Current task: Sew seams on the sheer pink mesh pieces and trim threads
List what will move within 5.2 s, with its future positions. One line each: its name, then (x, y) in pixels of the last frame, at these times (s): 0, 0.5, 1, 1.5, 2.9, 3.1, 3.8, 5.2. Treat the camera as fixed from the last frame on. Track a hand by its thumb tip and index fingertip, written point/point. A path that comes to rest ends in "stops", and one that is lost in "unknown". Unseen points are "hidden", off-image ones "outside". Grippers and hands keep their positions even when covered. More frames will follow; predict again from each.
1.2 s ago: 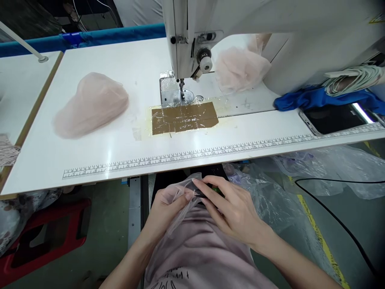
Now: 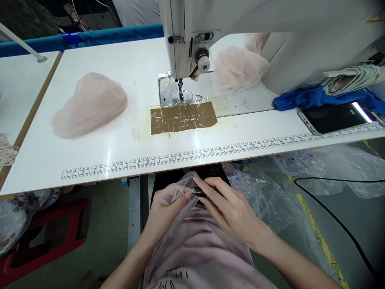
sheer pink mesh piece: (180, 196) (179, 197) (179, 197) (181, 202) (115, 166) (62, 101) (179, 123) (186, 107)
green thread snips: (203, 193) (199, 195) (198, 193) (215, 204) hidden (239, 199) (272, 107) (275, 98)
left hand: (191, 190)/(192, 194) (190, 190)/(192, 194) (191, 190)/(193, 194) (192, 192)/(195, 198) (112, 135)/(117, 137) (52, 48)/(68, 67) (178, 131)/(190, 114) (183, 110)/(186, 101)
right hand: (206, 200)/(195, 179) (205, 199)/(193, 181) (208, 199)/(195, 181) (197, 198)/(191, 195) unknown

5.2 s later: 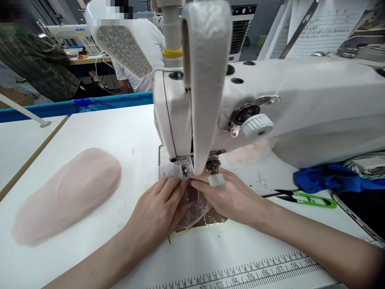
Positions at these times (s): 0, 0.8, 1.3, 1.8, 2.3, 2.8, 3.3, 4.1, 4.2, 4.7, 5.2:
sheer pink mesh piece: (190, 197) (191, 199) (192, 198) (192, 197) (193, 196) (193, 196) (192, 195) (187, 194) (187, 194) (185, 184) (184, 182)
left hand: (186, 202)/(189, 185) (190, 205)/(189, 182) (190, 203)/(189, 182) (190, 203)/(189, 184) (191, 203)/(188, 184) (190, 202)/(189, 181) (191, 202)/(189, 180) (188, 224)/(189, 201) (182, 213)/(189, 201) (177, 189)/(185, 175) (186, 180)/(184, 180)
right hand: (205, 185)/(192, 188) (204, 182)/(198, 182) (204, 179)/(199, 180) (204, 178)/(198, 180) (204, 177)/(198, 181) (203, 177)/(199, 181) (208, 181)/(200, 185) (195, 217)/(192, 202) (196, 206)/(193, 204) (199, 185)/(197, 184) (196, 178)/(192, 177)

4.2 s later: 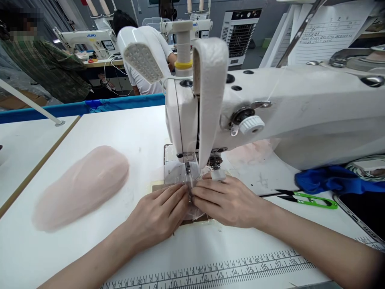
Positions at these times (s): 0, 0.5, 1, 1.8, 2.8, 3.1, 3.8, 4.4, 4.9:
sheer pink mesh piece: (190, 189) (189, 180) (188, 178) (191, 185) (191, 185) (192, 184) (190, 181) (188, 175) (185, 171)
left hand: (185, 207)/(192, 197) (181, 185)/(189, 173) (190, 178)/(187, 177) (185, 203)/(195, 188) (185, 198)/(195, 184) (185, 201)/(195, 189) (184, 202)/(194, 189) (183, 195)/(191, 183) (178, 187)/(188, 180)
right hand: (199, 201)/(196, 199) (202, 180)/(200, 181) (199, 174)/(195, 174) (205, 203)/(198, 206) (206, 199)/(198, 201) (205, 199)/(197, 200) (204, 199)/(195, 196) (205, 189)/(195, 189) (202, 186)/(196, 188)

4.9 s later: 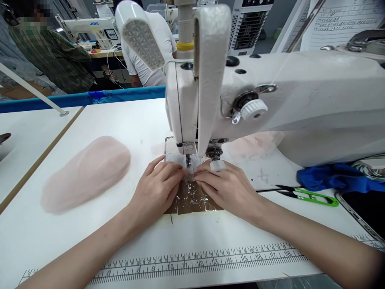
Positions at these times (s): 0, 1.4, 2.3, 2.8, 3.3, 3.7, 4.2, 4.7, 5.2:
sheer pink mesh piece: (185, 163) (181, 160) (179, 154) (163, 164) (154, 204) (135, 273) outside outside outside
green thread snips: (307, 195) (307, 195) (307, 195) (307, 195) (307, 195) (281, 196) (207, 254) (205, 248) (204, 252)
left hand: (178, 179)/(188, 172) (185, 182)/(188, 168) (187, 178)/(186, 161) (174, 184)/(178, 181) (157, 188)/(149, 192) (129, 241)/(126, 241) (130, 261)/(128, 257) (132, 262)/(131, 258) outside
right hand: (201, 178)/(195, 180) (205, 175)/(192, 171) (213, 167)/(203, 170) (265, 180)/(253, 178) (302, 220)/(278, 195) (300, 223)/(277, 201) outside/(175, 258) (187, 283)/(170, 253) outside/(170, 273)

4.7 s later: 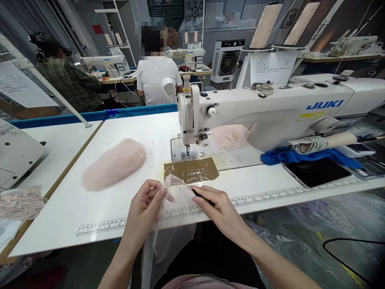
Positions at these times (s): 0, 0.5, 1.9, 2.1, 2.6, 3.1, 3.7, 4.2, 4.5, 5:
sheer pink mesh piece: (173, 210) (174, 224) (167, 242) (166, 242) (167, 239) (176, 240) (180, 240) (182, 242) (189, 237) (194, 223)
green thread snips: (203, 197) (203, 200) (198, 217) (195, 219) (203, 215) (216, 223) (196, 214) (207, 211) (224, 201) (232, 190)
left hand: (166, 186)/(162, 193) (163, 199)/(158, 208) (176, 213)/(177, 215) (179, 213)/(179, 217) (183, 214)/(183, 212) (171, 208)/(174, 210) (185, 216)/(187, 220) (188, 215)/(191, 216) (183, 219)/(185, 214) (182, 225)/(182, 207)
right hand: (194, 196)/(184, 188) (184, 203)/(185, 200) (190, 223)/(178, 202) (186, 224)/(172, 203) (185, 221)/(179, 204) (197, 228)/(191, 217) (195, 222)/(180, 204) (193, 221)/(183, 204) (201, 205)/(198, 203) (211, 193)/(209, 191)

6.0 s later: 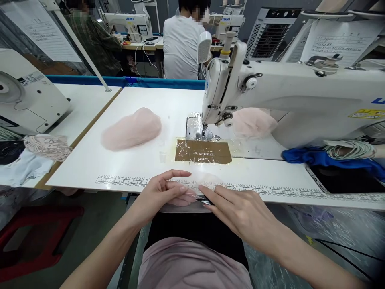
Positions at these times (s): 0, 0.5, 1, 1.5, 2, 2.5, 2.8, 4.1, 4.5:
sheer pink mesh piece: (190, 199) (189, 201) (190, 208) (189, 204) (189, 206) (189, 205) (189, 206) (186, 199) (159, 189)
green thread snips: (206, 201) (213, 198) (214, 193) (212, 192) (203, 192) (204, 192) (204, 191) (263, 215) (253, 159)
left hand: (188, 185)/(190, 175) (189, 185)/(191, 176) (192, 196)/(190, 176) (189, 187)/(186, 171) (190, 187)/(186, 172) (192, 186)/(187, 171) (192, 185)/(188, 170) (182, 183)/(187, 167) (155, 158)/(163, 152)
right hand: (210, 204)/(202, 188) (208, 200)/(199, 182) (200, 195)/(203, 201) (207, 195)/(199, 180) (209, 195)/(203, 185) (210, 195)/(203, 185) (210, 195)/(204, 185) (242, 212)/(240, 211) (252, 160)/(248, 151)

